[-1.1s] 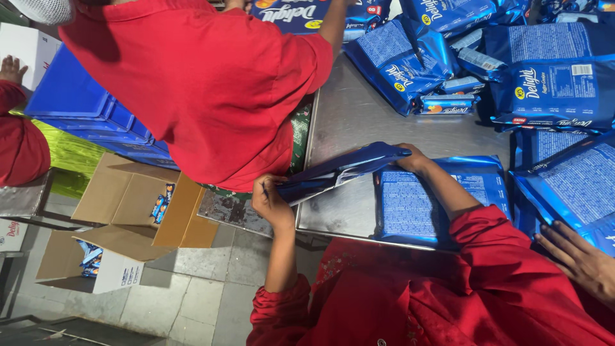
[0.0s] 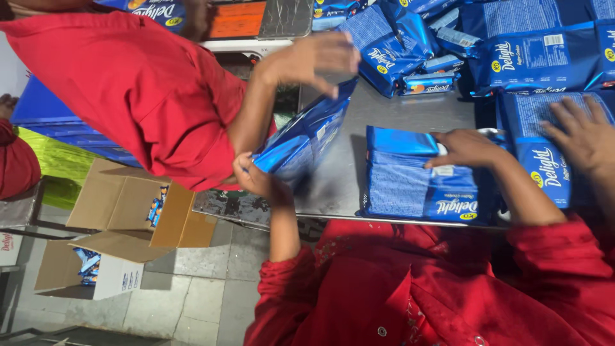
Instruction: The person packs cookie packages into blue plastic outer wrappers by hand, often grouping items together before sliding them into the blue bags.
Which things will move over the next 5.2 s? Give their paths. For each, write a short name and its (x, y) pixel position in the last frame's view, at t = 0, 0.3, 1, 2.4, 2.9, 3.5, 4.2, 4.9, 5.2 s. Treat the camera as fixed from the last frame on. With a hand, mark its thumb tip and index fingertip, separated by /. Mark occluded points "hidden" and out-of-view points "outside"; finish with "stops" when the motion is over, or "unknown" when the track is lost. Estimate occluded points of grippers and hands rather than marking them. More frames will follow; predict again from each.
blue Delight cookie bag: (307, 135) (300, 136) outside stops
blue Delight cookie bag: (428, 178) (427, 157) (412, 172) (354, 152) (369, 163) (366, 174) (296, 159) (293, 151) (295, 136)
blue Delight cookie bag: hidden hidden hidden (520, 43) outside outside (423, 112) (389, 175) (389, 177)
left hand: (240, 157)/(253, 156) (253, 154)/(266, 151) (347, 161)/(355, 155) (276, 159)/(284, 161) (281, 178)/(291, 182) (285, 170)/(295, 173) (209, 198)/(219, 198) (207, 192)/(220, 189) (220, 178)/(232, 187)
right hand: (427, 169)/(435, 143) (450, 182)/(461, 140) (479, 160)/(485, 151) (456, 76)/(464, 58) outside outside (468, 110)/(467, 86) (379, 132)/(384, 131) (379, 139)/(385, 130)

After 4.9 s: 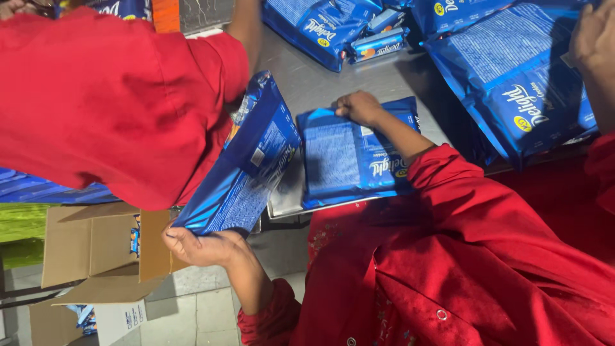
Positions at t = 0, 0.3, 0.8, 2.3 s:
blue Delight cookie bag: (247, 161) (244, 146) (249, 150) outside
blue Delight cookie bag: (315, 24) (315, 24) (315, 24) outside
left hand: (165, 232)/(181, 223) (177, 213)/(194, 216) (191, 204)/(208, 201) outside
right hand: (338, 111)/(342, 109) (338, 120)/(342, 109) (342, 132)/(342, 114) outside

